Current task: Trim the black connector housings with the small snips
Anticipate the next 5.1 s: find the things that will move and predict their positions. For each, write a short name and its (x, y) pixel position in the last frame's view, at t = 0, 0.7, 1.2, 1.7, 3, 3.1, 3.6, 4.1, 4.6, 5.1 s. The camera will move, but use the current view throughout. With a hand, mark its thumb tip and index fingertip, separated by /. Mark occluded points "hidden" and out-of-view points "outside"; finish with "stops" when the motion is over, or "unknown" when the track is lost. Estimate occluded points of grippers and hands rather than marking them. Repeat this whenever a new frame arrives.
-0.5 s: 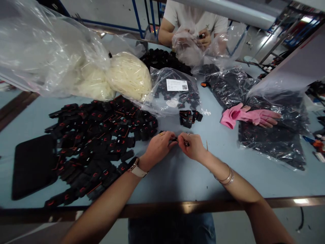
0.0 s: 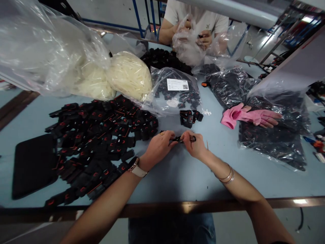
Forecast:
small metal snips: (187, 139) (188, 139) (189, 138) (197, 132) (197, 131) (197, 131) (211, 121) (191, 111) (203, 124) (214, 115)
pile of black and orange connector housings: (98, 144) (98, 144) (98, 144) (98, 144) (100, 137) (100, 137) (104, 134) (99, 138) stops
right hand: (184, 133)/(181, 141) (185, 133)/(182, 140) (186, 132)/(183, 139) (200, 123)/(191, 132) (198, 121)/(193, 131) (197, 122)/(194, 132) (208, 115)/(200, 123) (179, 119)/(181, 110) (197, 123)/(194, 119) (213, 115)/(210, 115)

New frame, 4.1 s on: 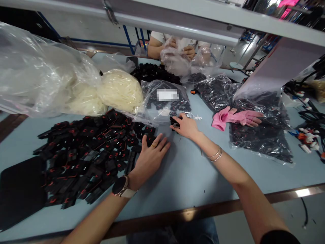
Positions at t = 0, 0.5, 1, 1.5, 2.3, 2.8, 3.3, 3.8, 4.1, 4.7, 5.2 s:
small metal snips: (182, 117) (195, 129) (205, 119) (204, 120) (203, 120) (206, 121) (204, 122) (202, 122) (195, 125) (180, 142) (180, 140)
black connector housing: hidden (179, 132) (183, 127) (170, 140) (169, 143) stops
left hand: (159, 152)/(172, 146) (156, 148)/(165, 140) (176, 133)/(186, 128) (170, 143)/(172, 134) (168, 146)/(168, 144) stops
right hand: (171, 127)/(173, 118) (189, 128)/(186, 125) (203, 119)/(202, 119) (202, 120)/(202, 121) (202, 120)/(202, 120) (203, 123)/(204, 125) (205, 125)/(204, 126) (202, 126)/(201, 125) (191, 130)/(189, 129) (178, 144)/(173, 145) (175, 142)/(171, 144)

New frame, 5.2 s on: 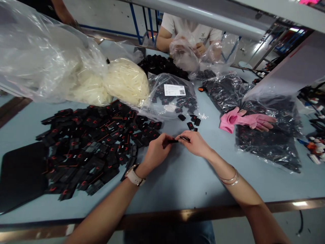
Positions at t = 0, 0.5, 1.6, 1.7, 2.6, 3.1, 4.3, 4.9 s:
right hand: (179, 140)/(174, 141) (181, 138)/(174, 139) (178, 143)/(174, 135) (178, 143)/(175, 134) (175, 142)/(173, 142) (177, 140)/(175, 140) (186, 143)/(187, 144) (181, 141)/(182, 144)

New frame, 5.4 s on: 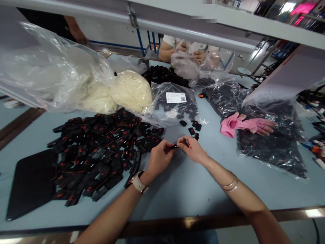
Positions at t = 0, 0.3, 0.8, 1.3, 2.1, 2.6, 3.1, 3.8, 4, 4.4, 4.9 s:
small metal snips: (185, 142) (184, 144) (183, 151) (183, 151) (193, 142) (189, 148) (188, 149) (190, 149) (189, 149) stops
right hand: (177, 144)/(178, 146) (177, 144)/(176, 146) (181, 147)/(175, 145) (181, 147)/(173, 145) (194, 134)/(184, 143) (186, 142)/(182, 148) (185, 143)/(180, 149) (188, 142)/(182, 148) (187, 142)/(182, 148) (187, 142)/(182, 148) (184, 142)/(180, 149)

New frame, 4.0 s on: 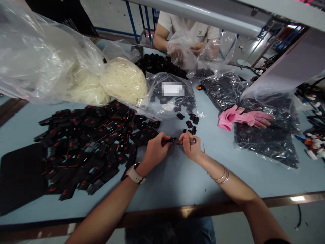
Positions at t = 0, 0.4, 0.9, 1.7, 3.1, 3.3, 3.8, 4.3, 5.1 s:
small metal snips: (186, 142) (186, 142) (184, 141) (196, 135) (205, 118) (210, 116) (207, 117) (195, 124) (178, 140)
black connector housing: (171, 140) (171, 140) (171, 140) (155, 134) hidden hidden hidden hidden hidden
left hand: (171, 142)/(170, 142) (171, 142)/(170, 142) (170, 143)/(170, 142) (158, 133)/(160, 131) (174, 146)/(173, 144) (174, 146)/(173, 144) (174, 146)/(173, 144) (172, 143)/(172, 141) (172, 143)/(169, 145)
right hand: (185, 135)/(179, 141) (184, 135)/(179, 141) (181, 135)/(177, 142) (197, 125)/(190, 135) (200, 118)/(199, 118) (211, 118)/(207, 113) (205, 116)/(204, 117) (187, 126)/(185, 126) (179, 142)/(173, 142)

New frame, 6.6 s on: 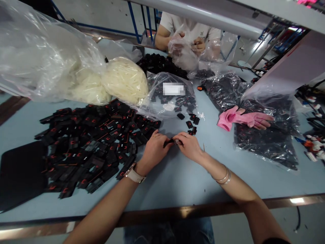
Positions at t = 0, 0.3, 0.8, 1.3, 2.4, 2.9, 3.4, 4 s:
small metal snips: (179, 142) (176, 145) (178, 145) (184, 136) (177, 148) (188, 137) (186, 140) (184, 139)
right hand: (179, 142)/(172, 139) (177, 143)/(171, 140) (180, 143)/(172, 140) (178, 137)/(177, 132) (178, 145)/(169, 136) (187, 132)/(178, 135) (184, 133)/(178, 140) (182, 133)/(178, 140)

